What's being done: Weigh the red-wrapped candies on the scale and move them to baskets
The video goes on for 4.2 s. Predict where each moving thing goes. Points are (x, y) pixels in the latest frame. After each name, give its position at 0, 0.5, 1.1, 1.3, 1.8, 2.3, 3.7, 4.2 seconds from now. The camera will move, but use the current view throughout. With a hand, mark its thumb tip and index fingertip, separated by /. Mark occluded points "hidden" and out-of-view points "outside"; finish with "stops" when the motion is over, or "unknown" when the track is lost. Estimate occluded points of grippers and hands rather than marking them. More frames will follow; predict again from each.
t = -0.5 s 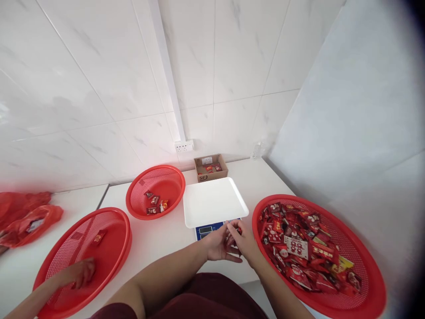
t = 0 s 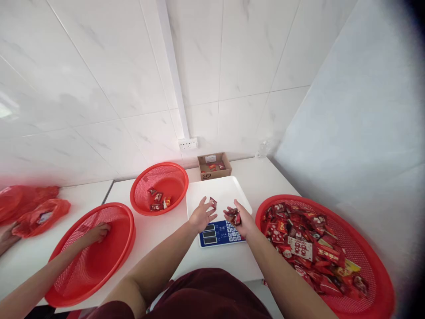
orange-red candy packet: hidden hidden hidden hidden hidden (279, 228) (211, 213) (202, 231)
red candy packet with dark print: hidden hidden hidden hidden hidden hidden (241, 228) (230, 207)
left hand: (212, 201)/(209, 196) (177, 205)/(177, 198) (187, 203)/(183, 195) (198, 210)/(196, 201) (206, 217)/(206, 209) (242, 236)/(239, 223) (211, 209)/(207, 203) (203, 225)/(205, 224)

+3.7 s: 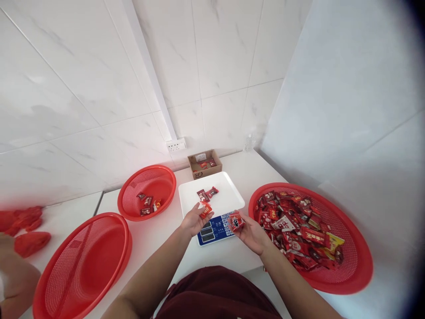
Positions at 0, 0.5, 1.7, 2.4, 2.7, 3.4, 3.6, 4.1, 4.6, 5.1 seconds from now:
orange-red candy packet: (205, 211) (199, 230) (204, 235) (207, 235) (207, 235) (207, 234) (206, 234) stops
red candy packet with dark print: (235, 222) (223, 202) (215, 193) stops
left hand: (204, 207)/(201, 202) (198, 224)/(200, 222) (208, 231)/(208, 228) (211, 232)/(211, 229) (210, 233)/(210, 228) (211, 231)/(212, 227) (210, 231)/(211, 227) (208, 232)/(209, 228) stops
right hand: (237, 213)/(236, 212) (230, 196)/(227, 193) (290, 243)/(297, 237) (313, 230)/(313, 224) (300, 253)/(300, 247) (302, 228)/(302, 226) (302, 227)/(302, 222) (306, 232)/(305, 230) (291, 238)/(294, 233) (299, 232)/(296, 232)

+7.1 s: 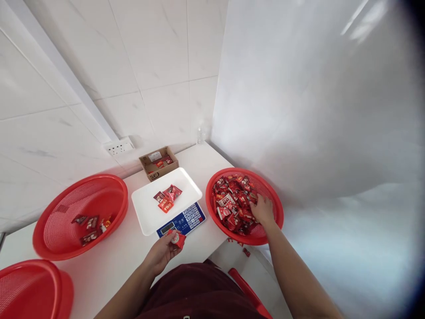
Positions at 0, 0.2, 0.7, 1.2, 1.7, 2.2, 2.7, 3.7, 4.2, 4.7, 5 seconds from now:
red plastic basket: (28, 295) (28, 295) (28, 295) (28, 295) (28, 295) (28, 295) (28, 295) (28, 295) outside outside outside
red plastic basket: (81, 216) (81, 216) (81, 216) (81, 216) (81, 216) (81, 216) (81, 216) (81, 215) (88, 241) (74, 304) outside
red candy packet with white circle: (177, 238) (176, 239) (176, 242) (170, 246) (201, 224) hidden hidden hidden hidden hidden hidden
yellow candy packet: hidden hidden (215, 201) (175, 203) stops
left hand: (177, 231)/(179, 232) (174, 233)/(177, 234) (175, 233)/(178, 236) (172, 239)/(171, 240) (196, 233)/(193, 216) (167, 211)/(163, 200) (177, 204)/(173, 190) (84, 237)/(51, 249) (55, 273)/(14, 278) (32, 307)/(19, 280) outside/(19, 287)
right hand: (250, 202)/(255, 195) (255, 212)/(255, 204) (217, 201)/(217, 195) (183, 225)/(182, 217) (199, 222)/(196, 221) (219, 216)/(218, 211) (218, 217)/(217, 212) (216, 218)/(214, 214) stops

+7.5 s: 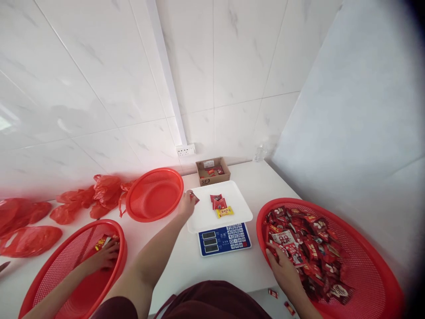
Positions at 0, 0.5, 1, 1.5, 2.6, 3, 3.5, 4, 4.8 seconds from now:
orange-red candy packet: (193, 197) (163, 206) stops
yellow candy packet: (224, 212) (224, 212) (224, 207) (174, 187) (167, 205) stops
handful of red and white candies: hidden hidden hidden hidden (322, 251) (328, 258) (349, 286) (275, 260) (236, 251)
white and red patterned candy: hidden hidden hidden hidden hidden hidden hidden (252, 235) (230, 219)
left hand: (193, 197)/(193, 193) (201, 196)/(197, 189) (226, 211)/(223, 206) (176, 188)/(172, 182) (215, 219)/(210, 215) (217, 230)/(216, 228) (221, 233)/(220, 232) (258, 241)/(259, 239) (240, 232)/(232, 225)
right hand: (268, 250)/(265, 245) (268, 250)/(265, 245) (268, 249)/(265, 245) (267, 250)/(265, 245) (315, 250)/(329, 245) (316, 259)/(332, 254) (346, 261)/(348, 265) (265, 235)/(265, 236) (240, 226)/(239, 226)

